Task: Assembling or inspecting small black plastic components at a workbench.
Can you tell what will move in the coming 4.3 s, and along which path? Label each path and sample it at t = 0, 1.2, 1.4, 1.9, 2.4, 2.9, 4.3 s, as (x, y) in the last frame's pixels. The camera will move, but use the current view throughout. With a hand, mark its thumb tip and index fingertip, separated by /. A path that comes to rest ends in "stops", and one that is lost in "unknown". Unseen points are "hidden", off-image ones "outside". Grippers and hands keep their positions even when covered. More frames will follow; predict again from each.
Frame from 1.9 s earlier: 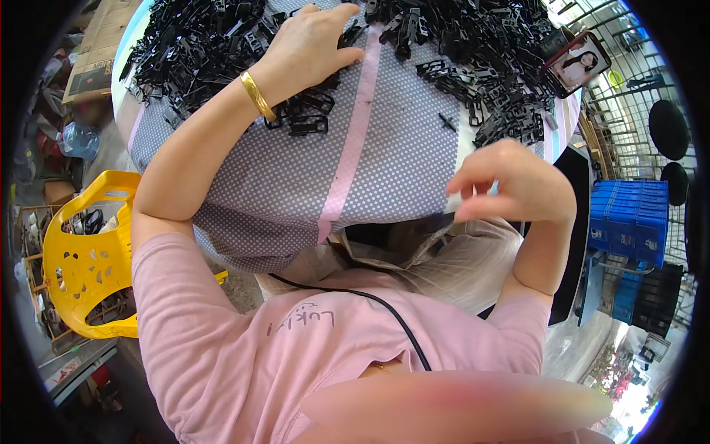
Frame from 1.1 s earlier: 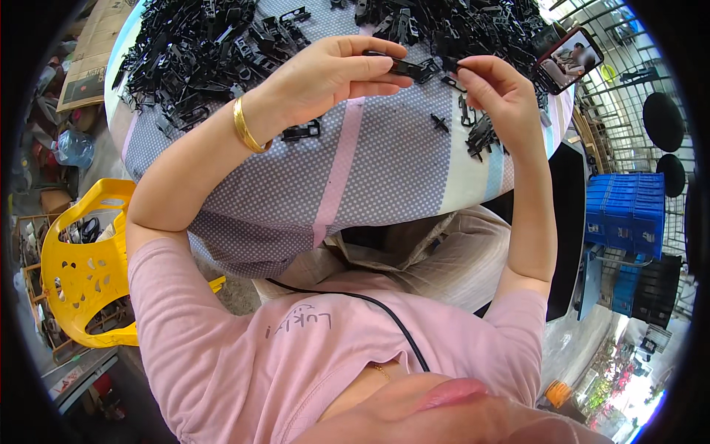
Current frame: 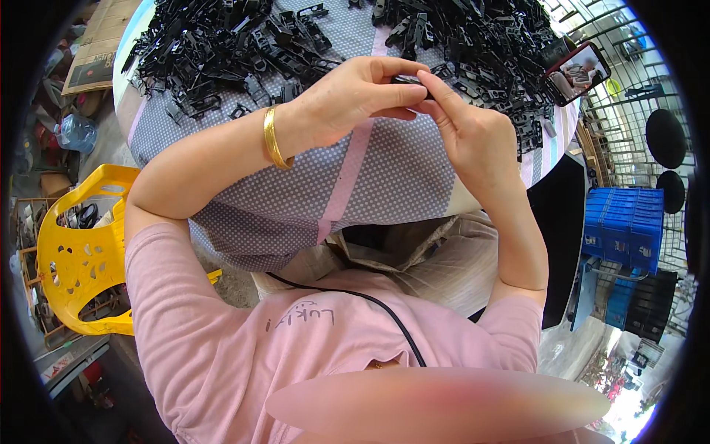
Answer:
black plastic clip body: (408, 82) (417, 78) (412, 78) (429, 79) (424, 87) (398, 148) (396, 161)
small black plastic cap: hidden (458, 55) (444, 66) (447, 81) hidden hidden hidden
left hand: (422, 88)/(431, 79) (399, 61)/(422, 66) (396, 58)/(422, 65) (412, 66)/(426, 67) (422, 86)/(428, 56) (427, 162)/(445, 115) (393, 52)/(398, 35)
right hand: (429, 108)/(425, 78) (470, 59)/(461, 52) (454, 79)/(450, 72) (441, 103)/(451, 88) (438, 105)/(433, 81) (412, 22)/(427, 5) (430, 35)/(423, 19)

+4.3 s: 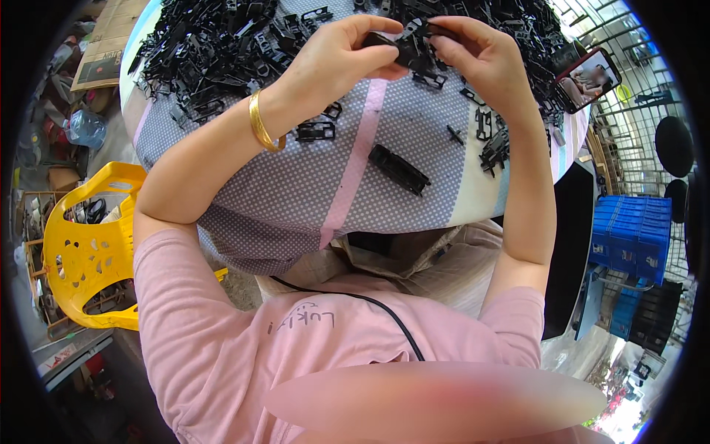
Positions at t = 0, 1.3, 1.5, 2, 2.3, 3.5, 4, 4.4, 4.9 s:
black plastic clip body: (394, 51) (393, 48) (400, 51) (396, 47) (399, 43) (416, 136) stops
black plastic clip body: hidden hidden hidden hidden hidden hidden (399, 21) (398, 30) (397, 37)
left hand: (397, 57)/(403, 39) (373, 29)/(395, 36) (369, 32)/(393, 37) (375, 33)/(397, 40) (388, 35)/(397, 27) (413, 36)/(392, 24) (386, 41)/(383, 26) (399, 43)/(407, 26) (386, 20)/(411, 23)
right hand: (435, 40)/(429, 22) (456, 29)/(462, 22) (435, 40)/(443, 17) (418, 58)/(414, 28) (414, 60)/(409, 21) (439, 64)/(448, 51) (436, 36)/(444, 29) (432, 40)/(431, 28) (414, 46)/(410, 30)

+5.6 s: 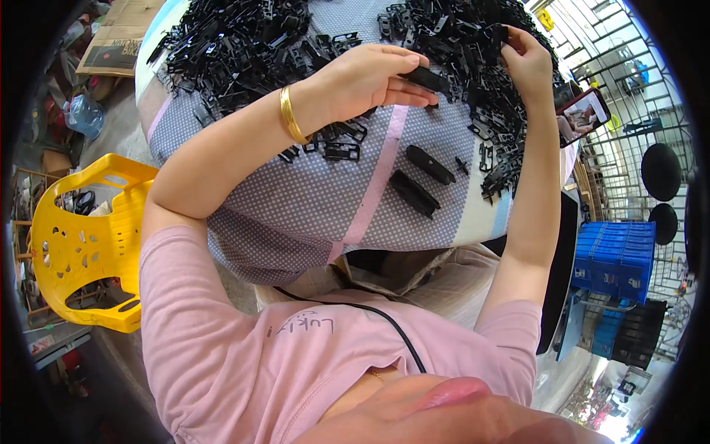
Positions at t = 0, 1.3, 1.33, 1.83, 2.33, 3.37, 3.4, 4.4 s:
black plastic clip body: (425, 78) (423, 77) (421, 73) (422, 74) (421, 73) (454, 91) (457, 111) (437, 184)
small black plastic cap: (500, 34) (446, 52) (445, 50) (448, 72) hidden hidden hidden hidden
left hand: (414, 60)/(424, 68) (411, 59)/(425, 66) (408, 56)/(424, 62) (408, 57)/(423, 61) (408, 62)/(423, 60) (445, 99)/(458, 80) (451, 118)/(465, 99) (406, 51)/(407, 47)
right hand: (502, 45)/(501, 29) (451, 63)/(456, 46) (449, 66)/(453, 49) (448, 81)/(437, 49) (438, 67)/(436, 61) (490, 58)/(469, 51) (502, 56)/(479, 53) (489, 130)/(490, 119)

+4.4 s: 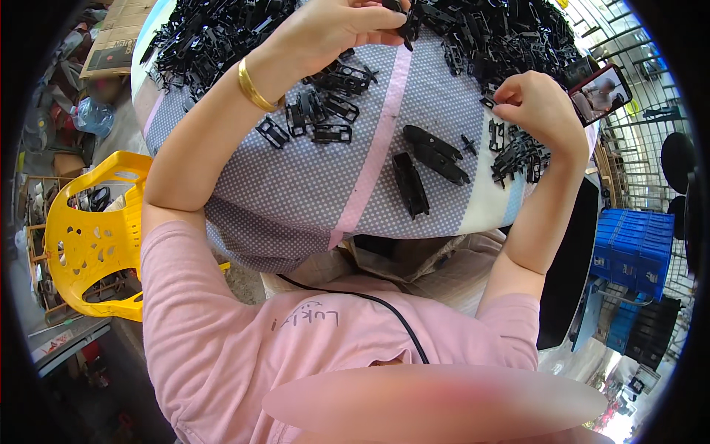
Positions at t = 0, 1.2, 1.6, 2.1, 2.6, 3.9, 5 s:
black plastic clip body: (399, 19) (414, 55) (414, 46) (419, 40) (432, 53) (425, 28) (479, 161)
left hand: (399, 20)/(402, 17) (415, 65)/(420, 48) (411, 50)/(428, 44) (405, 19)/(429, 32) (405, 32)/(427, 41) (404, 14)/(416, 14) (350, 118)/(379, 87)
right hand: (502, 107)/(503, 94) (443, 67)/(442, 54) (434, 62)/(433, 54) (436, 38)/(429, 17) (503, 15)/outside (479, 24)/(463, 4) (441, 62)/(448, 49)

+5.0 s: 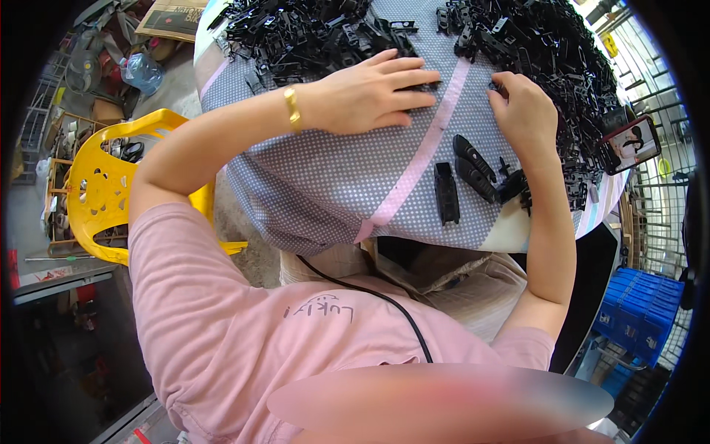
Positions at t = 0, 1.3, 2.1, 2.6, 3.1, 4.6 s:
black plastic clip body: hidden (470, 61) (477, 62) (470, 64) (474, 79) (476, 58)
left hand: (400, 124)/(431, 101) (464, 66)/(482, 56) (461, 58)/(471, 50) (473, 76)/(480, 57) (466, 66)/(476, 66) (467, 50)/(476, 39)
right hand: (491, 89)/(499, 78) (499, 71)/(499, 57) (502, 73)/(502, 64) (487, 76)/(500, 63) (514, 56)/(528, 54) (486, 68)/(485, 72)

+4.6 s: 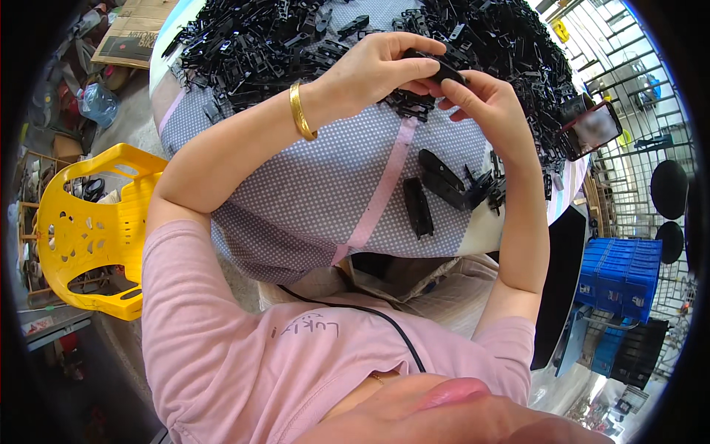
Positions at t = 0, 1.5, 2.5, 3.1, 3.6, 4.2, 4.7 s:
black plastic clip body: (439, 70) (405, 148) stops
black plastic clip body: hidden (426, 63) (445, 107) (427, 75) (427, 71) (435, 63) (422, 104)
small black plastic cap: hidden hidden hidden (462, 39) (449, 66) hidden hidden
left hand: (431, 64)/(438, 50) (428, 72)/(437, 61) (437, 92)/(446, 90) (408, 56)/(428, 65) (410, 53)/(431, 63) (427, 52)/(435, 44) (424, 186)/(436, 172)
right hand: (449, 79)/(447, 82) (464, 71)/(464, 46) (469, 28)/(469, 26) (473, 39)/(462, 30) (448, 82)/(452, 47) (450, 77)/(439, 59) (432, 119)/(427, 106)

